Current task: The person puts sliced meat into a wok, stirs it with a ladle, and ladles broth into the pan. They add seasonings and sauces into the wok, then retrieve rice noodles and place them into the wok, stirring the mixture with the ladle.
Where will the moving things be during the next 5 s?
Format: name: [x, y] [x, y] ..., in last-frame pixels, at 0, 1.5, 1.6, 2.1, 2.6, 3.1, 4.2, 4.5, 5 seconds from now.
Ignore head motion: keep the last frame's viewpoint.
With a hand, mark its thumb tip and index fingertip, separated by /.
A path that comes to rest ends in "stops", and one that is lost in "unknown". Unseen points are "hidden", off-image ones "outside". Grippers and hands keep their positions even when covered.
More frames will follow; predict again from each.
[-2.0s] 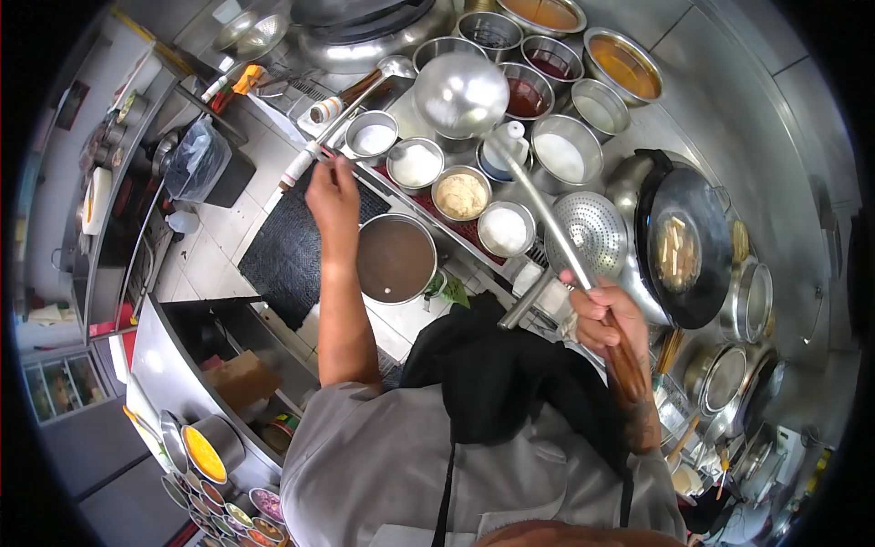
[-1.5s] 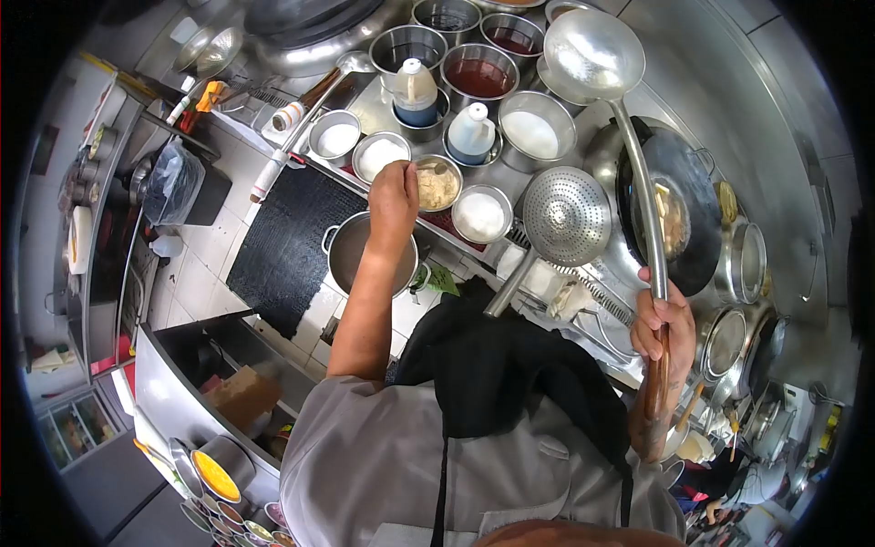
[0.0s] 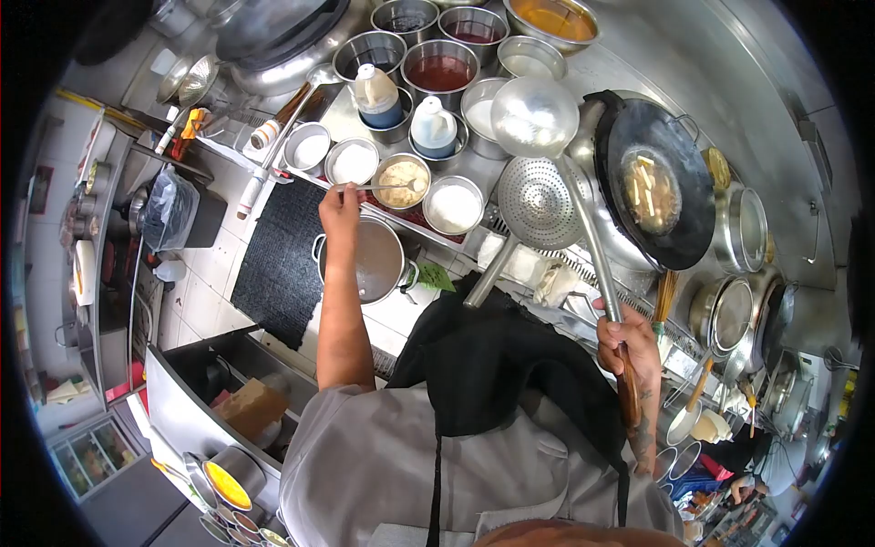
long steel ladle with wooden handle: [584, 219] [598, 240] [598, 241] [602, 244] [575, 255] [553, 101] [423, 27] stops
small metal seasoning spoon: [386, 187] [457, 201] [455, 201] [437, 205] [422, 171] [425, 202] stops
left hand: [350, 181]/[355, 185] [452, 202]/[449, 202] [447, 202]/[444, 202] [407, 200]/[411, 203] [406, 177]/[404, 179] [406, 194]/[400, 197] [390, 361]/[383, 361] [389, 370]/[380, 368] [384, 373]/[381, 373]
right hand: [614, 326]/[597, 306] [627, 333]/[610, 318] [628, 333]/[611, 318] [631, 337]/[615, 322] [619, 341]/[602, 330] [593, 181]/[572, 169] [425, 42]/[429, 45] [432, 39]/[436, 41] [428, 44]/[431, 49]

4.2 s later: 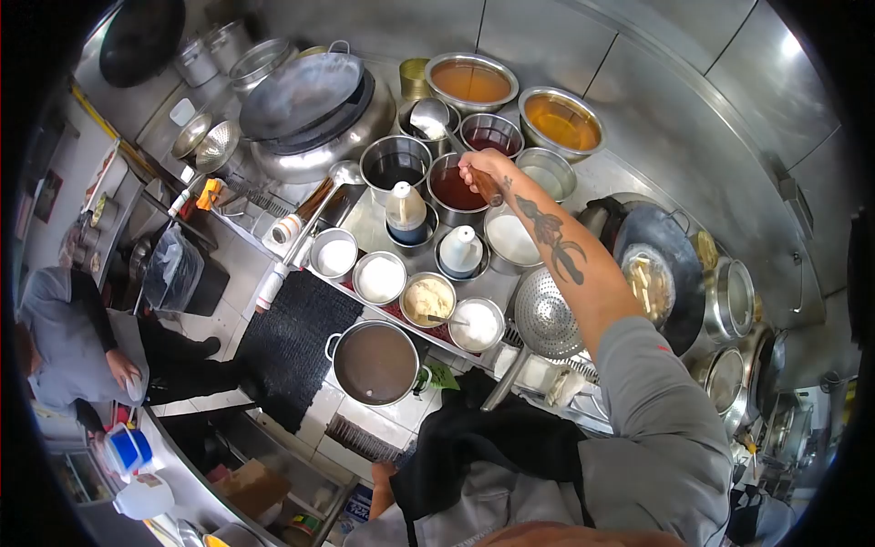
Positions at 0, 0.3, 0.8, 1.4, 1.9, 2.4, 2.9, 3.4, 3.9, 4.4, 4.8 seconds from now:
long steel ladle with wooden handle: [458, 148] [462, 140] [461, 143] [458, 150] [555, 168] [689, 327] [701, 347] [692, 350] [687, 352] [703, 350] [692, 352]
left hand: [401, 456]/[394, 456] [399, 463]/[390, 462] [393, 466]/[390, 466] [393, 469]/[386, 468] [387, 456]/[385, 457] [415, 444]/[413, 449] [467, 449]/[468, 457] [472, 437]/[468, 442] [448, 442]/[443, 442] stops
right hand: [458, 163]/[462, 168] [465, 161]/[469, 164] [461, 167]/[464, 172] [468, 166]/[462, 169] [581, 200]/[561, 194] [681, 378]/[687, 364] [693, 389]/[693, 383] [683, 384]/[681, 385] [675, 393]/[673, 388] [687, 384]/[688, 382] [684, 386]/[683, 386]

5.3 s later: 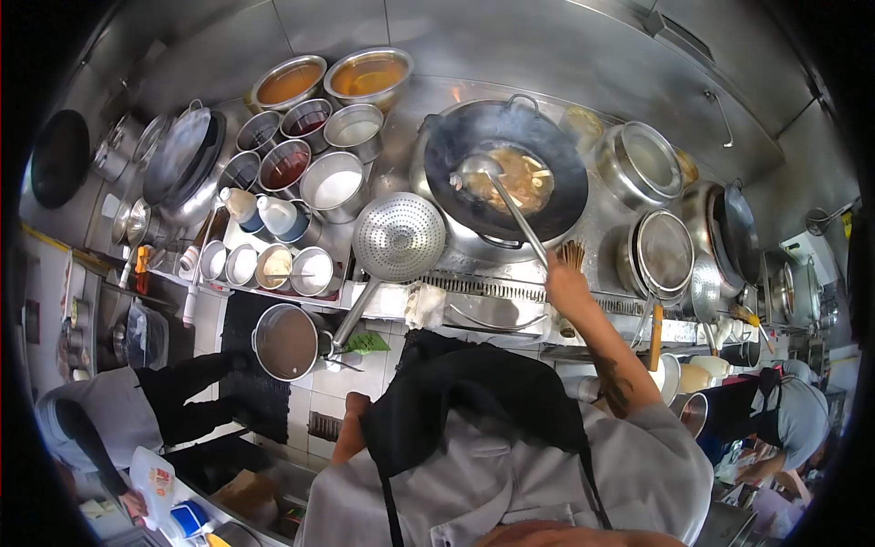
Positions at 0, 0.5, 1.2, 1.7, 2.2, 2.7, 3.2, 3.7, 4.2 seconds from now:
long steel ladle with wooden handle: [518, 219] [540, 223] [550, 220] [563, 212] [386, 144] [256, 179] [250, 175] [245, 168] [247, 168]
left hand: [370, 403]/[367, 404] [370, 398]/[366, 399] [368, 401]/[365, 402] [365, 402]/[362, 404] [356, 406]/[355, 413] [350, 434]/[356, 437] [356, 427]/[354, 430] [356, 430]/[359, 434] [354, 432]/[358, 437]
right hand: [552, 275]/[551, 256] [560, 277]/[561, 266] [559, 275]/[557, 264] [570, 264]/[574, 248] [410, 195]/[403, 182] [277, 196]/[281, 194] [267, 191]/[270, 191] [260, 182]/[263, 183] [262, 184]/[265, 184]

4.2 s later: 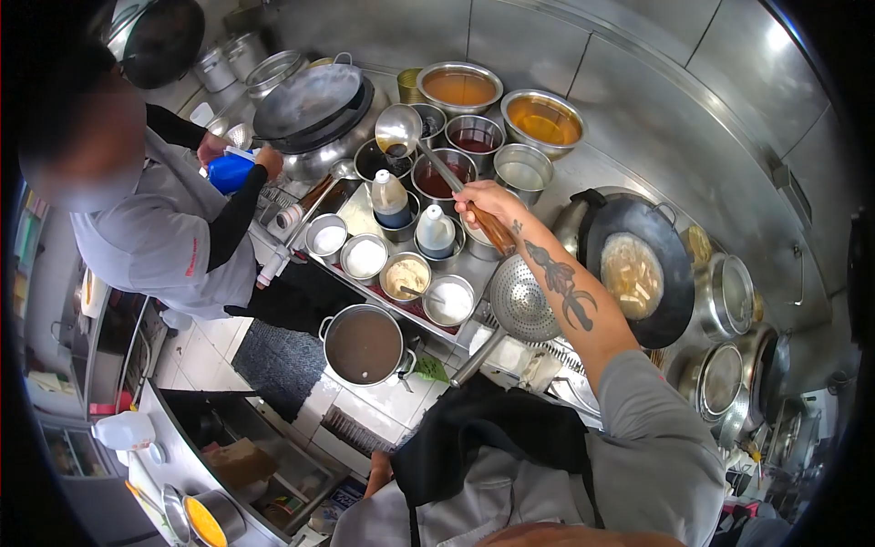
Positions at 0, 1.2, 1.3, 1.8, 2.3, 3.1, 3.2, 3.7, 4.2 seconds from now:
long steel ladle with wooden handle: [443, 170] [490, 177] [512, 176] [672, 300] [668, 326] [663, 332] [657, 331] [654, 337] [663, 353]
plastic sauce bottle with white cap: [435, 230] [435, 230] [435, 230] [437, 225] [439, 224] [440, 223] [443, 222] [439, 215] [471, 151]
left hand: [395, 453]/[396, 459] [376, 322]/[371, 317] [391, 294]/[377, 275] [452, 245]/[432, 210] [450, 243]/[427, 203] [458, 238]/[426, 205] [459, 239]/[428, 206] [458, 226]/[430, 198] [498, 162]/[455, 124]
right hand: [455, 197]/[457, 199] [516, 200]/[502, 201] [542, 208]/[525, 206] [660, 344]/[659, 330] [658, 361]/[657, 361] [650, 360]/[647, 360] [649, 363]/[644, 364] [650, 368]/[645, 367] [647, 386]/[646, 386]

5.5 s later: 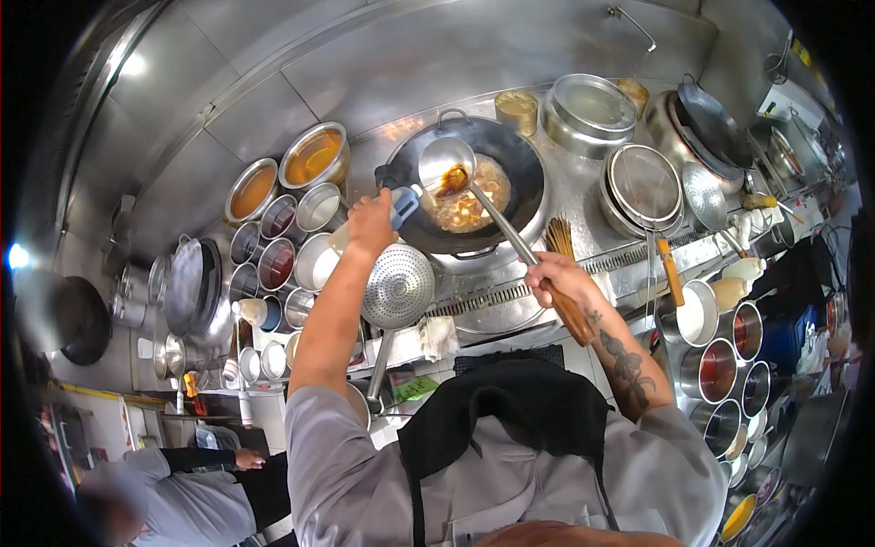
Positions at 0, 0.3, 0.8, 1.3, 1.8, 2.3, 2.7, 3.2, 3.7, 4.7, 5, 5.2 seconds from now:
long steel ladle with wooden handle: [499, 222] [498, 220] [487, 219] [481, 223] [485, 221] [485, 229] [499, 233] [495, 209] [464, 225] [500, 231] [498, 229] [494, 227]
plastic sauce bottle with white cap: [383, 215] [370, 226] [255, 277] [273, 298] [288, 308] stops
plastic bottle of dark soy sauce: [258, 312] [258, 312] [258, 312] [258, 312] [258, 312] [256, 310] [256, 307] [187, 308] [262, 216] [348, 213] [346, 215] [357, 211]
left hand: [392, 232]/[383, 194] [383, 222]/[355, 197] [266, 267]/[239, 265] [284, 292]/[259, 293] [285, 321]/[266, 321] [271, 306]/[246, 314] [268, 301]/[249, 312] [190, 296]/[168, 305] [275, 236]/[240, 206] [366, 209]/[375, 178] [363, 214]/[370, 182] [371, 221]/[360, 180]
right hand: [531, 269]/[524, 268] [514, 259]/[510, 254] [515, 254]/[515, 256] [512, 257]/[510, 259] [506, 250]/[506, 258] [496, 256]/[497, 261] [508, 271]/[512, 269] [507, 256]/[504, 246] [511, 265]/[493, 262] [543, 278]/[525, 269] [549, 272]/[525, 267] [551, 263]/[524, 262]

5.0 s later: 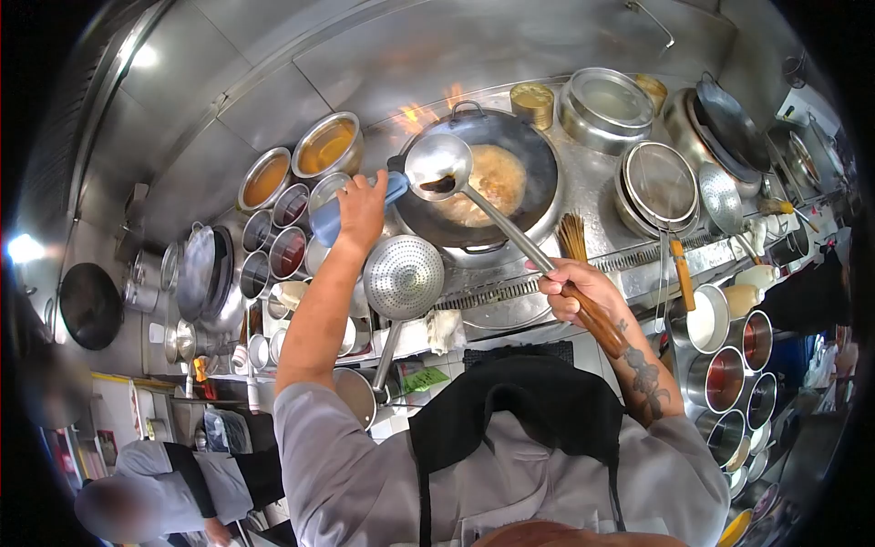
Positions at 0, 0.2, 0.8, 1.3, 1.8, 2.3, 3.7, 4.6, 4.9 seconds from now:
long steel ladle with wooden handle: [506, 226] [504, 222] [509, 203] [510, 208] [516, 213] [544, 212] [599, 260] stops
plastic bottle of dark soy sauce: [355, 206] [365, 203] [276, 242] [214, 295] [257, 294] [267, 297] hidden hidden hidden
left hand: [372, 206]/[379, 173] [380, 212]/[369, 172] [290, 227]/[254, 215] [221, 281]/[196, 291] [263, 286]/[241, 289] [273, 297]/[253, 297] [588, 352]/[590, 336] [600, 342]/[592, 309] [597, 356]/[593, 326]
right hand: [556, 272]/[532, 265] [559, 262]/[530, 260] [510, 243]/[511, 239] [521, 247]/[518, 249] [511, 250]/[512, 250] [543, 263]/[546, 247] [632, 375]/[640, 356] [574, 518]/[582, 515] outside

